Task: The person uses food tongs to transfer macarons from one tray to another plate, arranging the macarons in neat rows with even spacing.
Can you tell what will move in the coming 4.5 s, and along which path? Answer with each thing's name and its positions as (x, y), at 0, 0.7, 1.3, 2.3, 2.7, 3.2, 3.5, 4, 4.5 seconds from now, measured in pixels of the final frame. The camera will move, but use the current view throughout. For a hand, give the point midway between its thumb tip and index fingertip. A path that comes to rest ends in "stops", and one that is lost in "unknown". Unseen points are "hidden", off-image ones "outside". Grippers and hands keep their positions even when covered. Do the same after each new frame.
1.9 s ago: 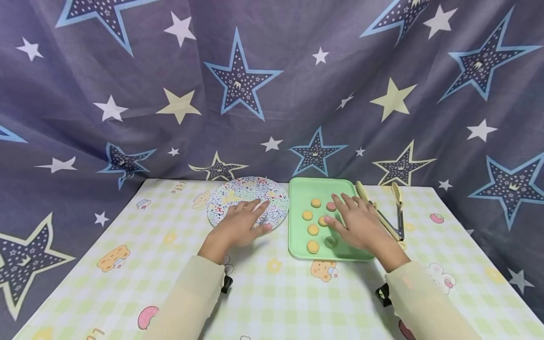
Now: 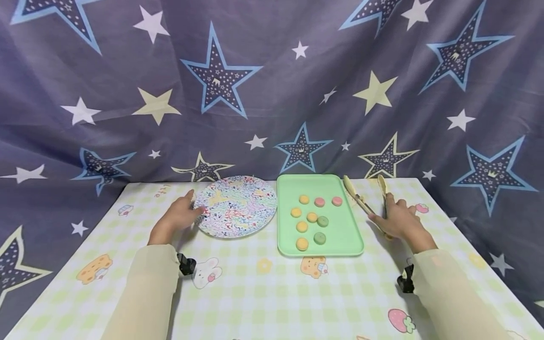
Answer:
yellow-tipped food tongs: (372, 205) (372, 205) (372, 205) (372, 205) (369, 198) (368, 196) (366, 192) (367, 190) (365, 199)
left hand: (192, 196) (188, 201) (189, 206) stops
right hand: (371, 202) (371, 203) (371, 204) (368, 205) (367, 204) (368, 199) (365, 193) (364, 192) (364, 199)

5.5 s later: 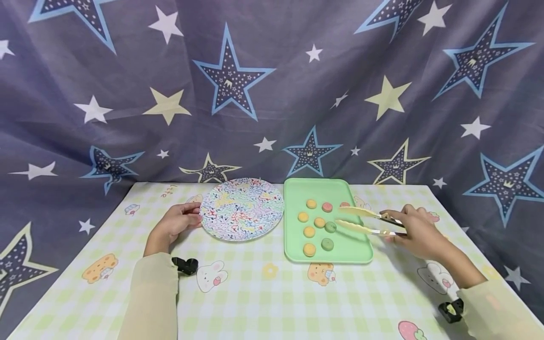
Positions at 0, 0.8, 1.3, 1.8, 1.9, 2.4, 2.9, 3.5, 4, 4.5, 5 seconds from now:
yellow-tipped food tongs: (372, 224) (366, 229) (363, 228) (363, 229) (363, 229) (357, 220) (336, 216) (304, 210) (290, 205) (286, 200) (290, 200)
green macaron: (331, 227) (331, 227) (331, 227) (331, 227) (330, 226) (325, 219) (304, 216) (276, 211) (263, 205) (262, 200) (268, 199)
right hand: (374, 225) (366, 228) (369, 227) (367, 228) (367, 228) (363, 220) (341, 214) (310, 209) (295, 203) (291, 199) (294, 199)

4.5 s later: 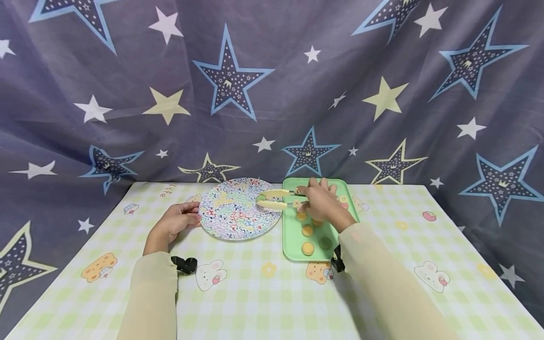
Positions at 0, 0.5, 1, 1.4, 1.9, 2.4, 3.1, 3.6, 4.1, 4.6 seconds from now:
yellow-tipped food tongs: (285, 199) (288, 199) (289, 197) (290, 196) (302, 196) (329, 211) (355, 238) (358, 242) (359, 243) (354, 236)
right hand: (289, 198) (293, 198) (292, 197) (294, 196) (309, 197) (332, 212) (358, 237) (361, 239) (362, 240) (359, 234)

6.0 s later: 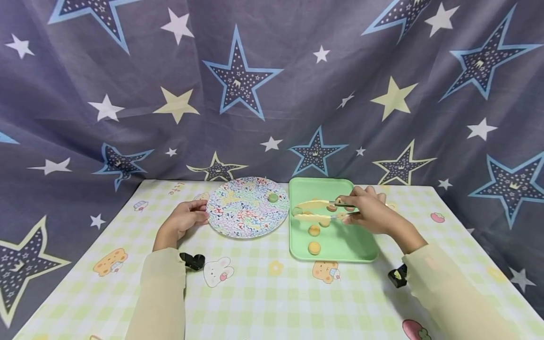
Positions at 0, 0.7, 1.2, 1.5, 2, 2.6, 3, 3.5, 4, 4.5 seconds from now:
yellow-tipped food tongs: (326, 211) (306, 199) (296, 195) (290, 194) (286, 196) (286, 196) (287, 195) (299, 193) (319, 204) (342, 216)
green macaron: (296, 212) (280, 199) (270, 197) (266, 196) stops
right hand: (332, 210) (311, 197) (299, 193) (293, 193) (288, 194) (289, 195) (291, 194) (303, 193) (322, 203) (345, 216)

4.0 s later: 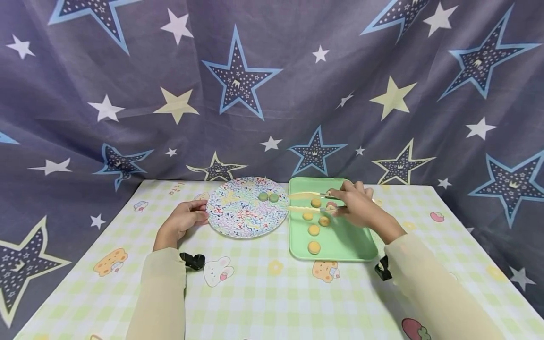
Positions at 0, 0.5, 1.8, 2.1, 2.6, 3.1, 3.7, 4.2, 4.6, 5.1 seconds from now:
yellow-tipped food tongs: (319, 203) (342, 216) (355, 221) (356, 221) (353, 214) (340, 206) (321, 198) (300, 194) (285, 192) (274, 192)
yellow macaron: (324, 221) (324, 221) (324, 221) (324, 221) (321, 213) (310, 205) (293, 199) (275, 195) (260, 194) (252, 194)
right hand: (322, 202) (345, 216) (360, 220) (361, 219) (356, 213) (345, 205) (324, 198) (304, 194) (288, 192) (278, 192)

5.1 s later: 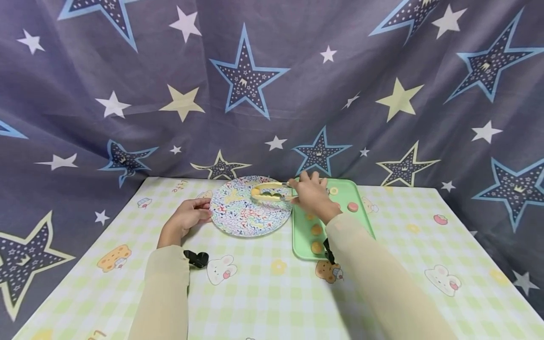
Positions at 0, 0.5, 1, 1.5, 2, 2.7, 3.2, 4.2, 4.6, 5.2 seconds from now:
yellow-tipped food tongs: (278, 192) (277, 195) (277, 194) (290, 189) (313, 193) (348, 203) (367, 207) (378, 210) stops
right hand: (282, 192) (281, 193) (281, 193) (294, 190) (318, 193) (352, 204) (373, 209) (383, 210) stops

